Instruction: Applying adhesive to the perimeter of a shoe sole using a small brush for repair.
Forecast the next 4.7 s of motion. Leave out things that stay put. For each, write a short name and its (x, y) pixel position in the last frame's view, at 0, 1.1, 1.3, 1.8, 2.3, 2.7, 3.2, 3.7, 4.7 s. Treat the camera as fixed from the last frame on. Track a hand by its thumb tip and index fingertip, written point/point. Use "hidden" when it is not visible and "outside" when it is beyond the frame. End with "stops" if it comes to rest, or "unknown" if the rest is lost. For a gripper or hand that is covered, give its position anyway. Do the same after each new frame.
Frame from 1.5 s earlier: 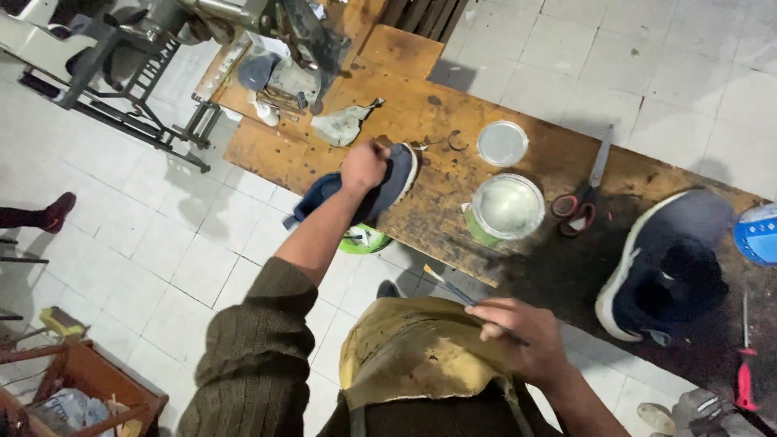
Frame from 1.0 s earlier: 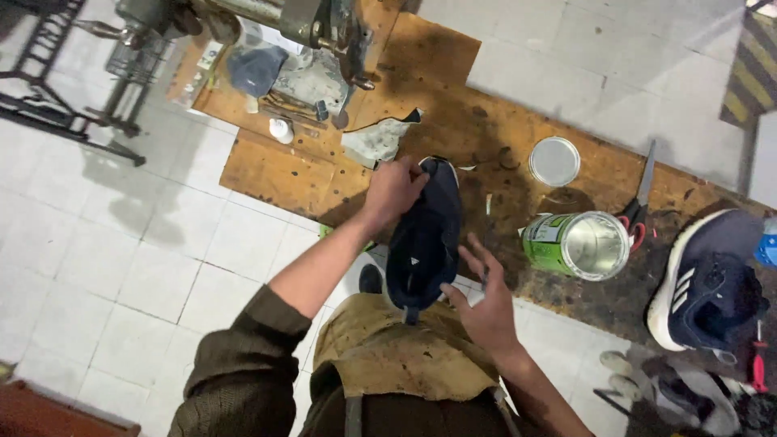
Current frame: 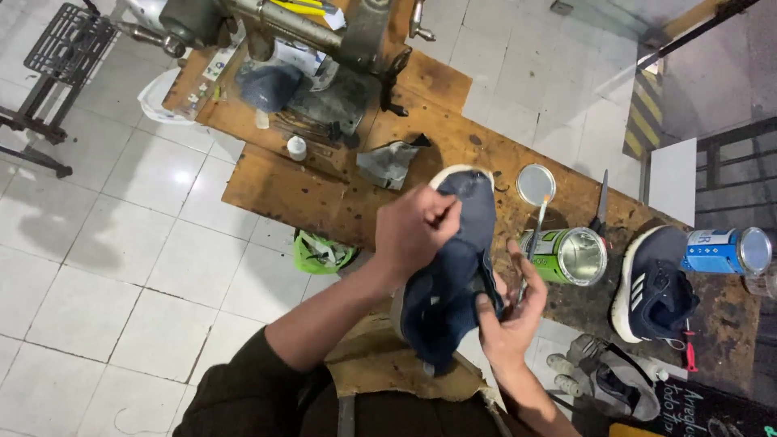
navy sneaker with white sole: (449, 265) (451, 310) (453, 311) (449, 313) (506, 340) (575, 394) (582, 422) (545, 376) (463, 311)
small dark-handled brush: (531, 251) (535, 301) (537, 303) (526, 321) (580, 341) (661, 371) (687, 350) (671, 357) (606, 337)
left hand: (456, 207)/(445, 211) (447, 252)/(441, 252) (455, 254)/(444, 254) (439, 249)/(427, 251) (492, 281)/(482, 281) (560, 350)/(552, 351) (564, 381)/(558, 388) (527, 333)/(522, 340) (449, 266)/(447, 267)
right hand: (483, 295)/(521, 263) (475, 345)/(520, 319) (478, 347)/(525, 323) (474, 352)/(516, 327) (533, 379)/(575, 339) (640, 431)/(646, 392) (726, 375)/(714, 360) (718, 372)/(689, 363) (647, 342)/(621, 342)

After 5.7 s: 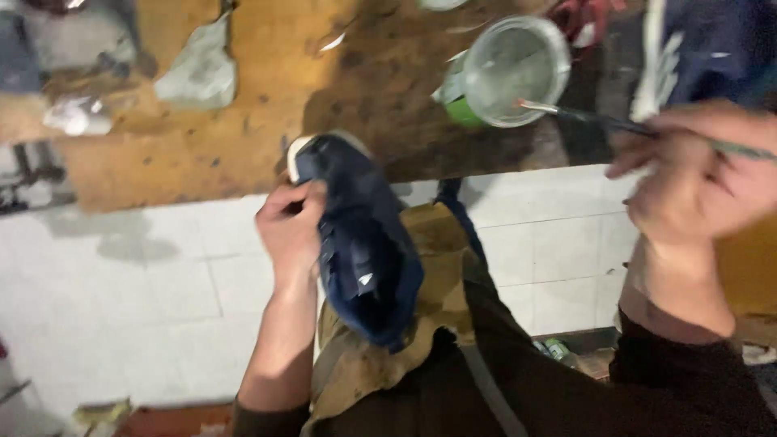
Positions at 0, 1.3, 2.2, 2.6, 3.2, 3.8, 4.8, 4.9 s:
navy sneaker with white sole: (361, 238) (379, 236) (386, 272) (389, 272) (385, 275) (385, 280) (391, 283) (390, 284)
small dark-handled brush: (643, 129) (661, 48) (545, 267) (466, 226) (428, 230) (392, 261) stops
left hand: (320, 185)/(318, 192) (345, 180)/(335, 195) (362, 200)/(354, 210) (368, 199)/(357, 211) (368, 202)/(356, 216) (368, 206)/(364, 209) (381, 215)/(374, 218) (380, 216)/(373, 218)
right hand: (689, 127)/(660, 126) (717, 30)/(706, 34) (597, 333)/(588, 277) (497, 270)/(500, 236) (450, 256)/(446, 234) (405, 309)/(399, 254) (405, 277)/(405, 257) (401, 280)/(400, 258)

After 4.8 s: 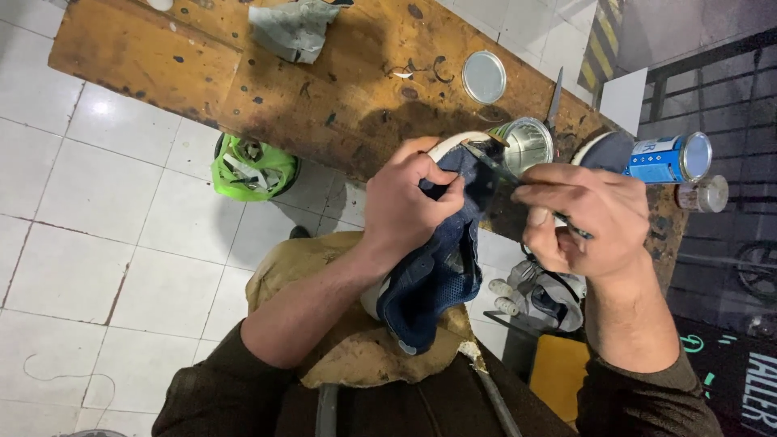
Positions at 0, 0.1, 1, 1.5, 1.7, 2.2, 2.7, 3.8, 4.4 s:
small dark-handled brush: (526, 191) (525, 190) (524, 199) (532, 200) (519, 205) (514, 207) (540, 206) (535, 201) (561, 206)
right hand: (539, 200)/(524, 195) (537, 200)/(522, 195) (527, 210)/(515, 202) (537, 210)/(520, 203) (525, 217)/(513, 212) (509, 229)/(505, 212) (543, 218)/(525, 209) (547, 213)/(521, 205) (574, 231)/(564, 222)

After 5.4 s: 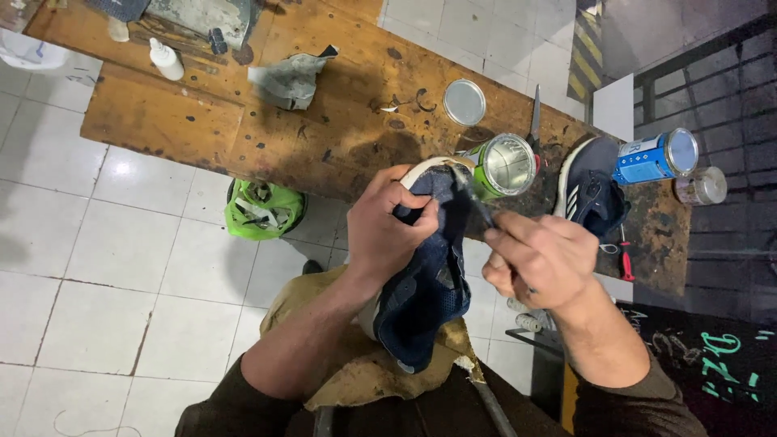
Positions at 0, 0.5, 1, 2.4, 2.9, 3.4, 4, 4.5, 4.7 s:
navy sneaker with white sole: (425, 262) (431, 262) (439, 252) (445, 216) (445, 215) (451, 231) (454, 241) (457, 246) (458, 249)
small dark-handled brush: (492, 225) (493, 221) (554, 252) (528, 170) (580, 184) (566, 193) (540, 211) (527, 220) (528, 222)
left hand: (433, 200)/(424, 205) (435, 200)/(429, 206) (439, 189)/(428, 196) (429, 182)/(426, 184) (434, 183)/(429, 185) (437, 191)/(427, 193) (440, 204)/(433, 208) (440, 211)/(433, 216) (442, 212)/(434, 217)
right hand: (485, 255)/(489, 236) (489, 247)/(488, 221) (581, 288)/(569, 270) (534, 170)/(530, 166) (603, 176)/(591, 182) unknown

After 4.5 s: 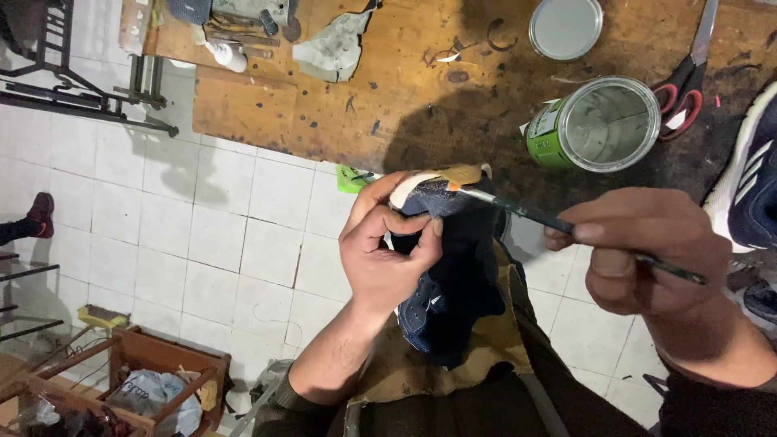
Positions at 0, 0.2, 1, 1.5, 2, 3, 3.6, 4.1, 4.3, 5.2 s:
navy sneaker with white sole: (449, 265) (451, 267) (453, 269) (450, 272) (448, 274) (441, 266) (439, 268) stops
small dark-handled brush: (573, 232) (563, 239) (563, 236) (553, 219) (553, 214) (567, 231) (576, 241) (555, 247) (575, 251) (562, 248)
left hand: (434, 220)/(422, 226) (436, 220)/(424, 227) (441, 222)/(427, 228) (441, 222)/(426, 229) (437, 222)/(425, 227) (425, 217)/(415, 223) (423, 218)/(412, 224) (423, 219)/(412, 223) (425, 219)/(412, 224) (419, 217)/(406, 224)
right hand: (602, 247)/(584, 215) (573, 266)/(574, 230) (570, 237)/(549, 225) (550, 225)/(535, 214) (551, 218)/(532, 207) (570, 239)/(561, 222) (581, 264)/(580, 235) (569, 268)/(558, 248) (577, 273)/(569, 258) (562, 261)/(554, 252)

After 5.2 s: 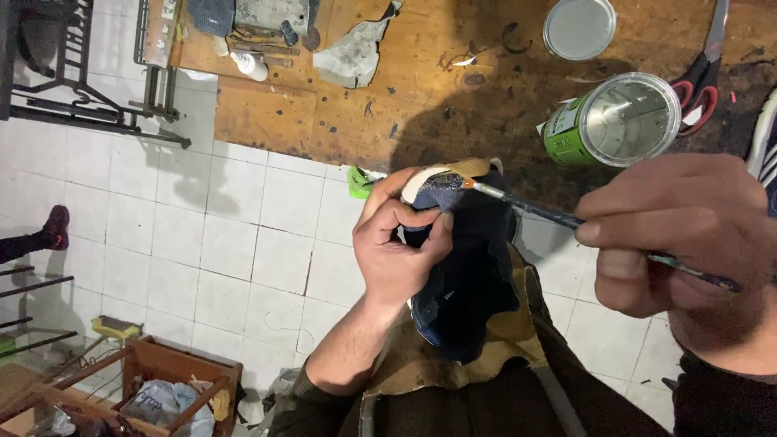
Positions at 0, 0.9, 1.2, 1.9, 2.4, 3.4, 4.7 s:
navy sneaker with white sole: (461, 259) (465, 257) (466, 256) (465, 256) (461, 260) (467, 274) (446, 253)
small dark-handled brush: (597, 233) (600, 233) (597, 231) (574, 243) (575, 242) (554, 226) (639, 221)
left hand: (446, 213)/(433, 220) (443, 215)/(432, 219) (442, 212)/(433, 219) (441, 212)/(430, 219) (444, 216)/(431, 224) (456, 224)/(441, 234) (419, 199)/(409, 206)
right hand: (598, 245)/(589, 238) (608, 257)/(597, 236) (597, 263)/(598, 237) (568, 257)/(590, 248) (569, 255)/(576, 242) (545, 220)/(530, 221) (689, 223)/(651, 223)

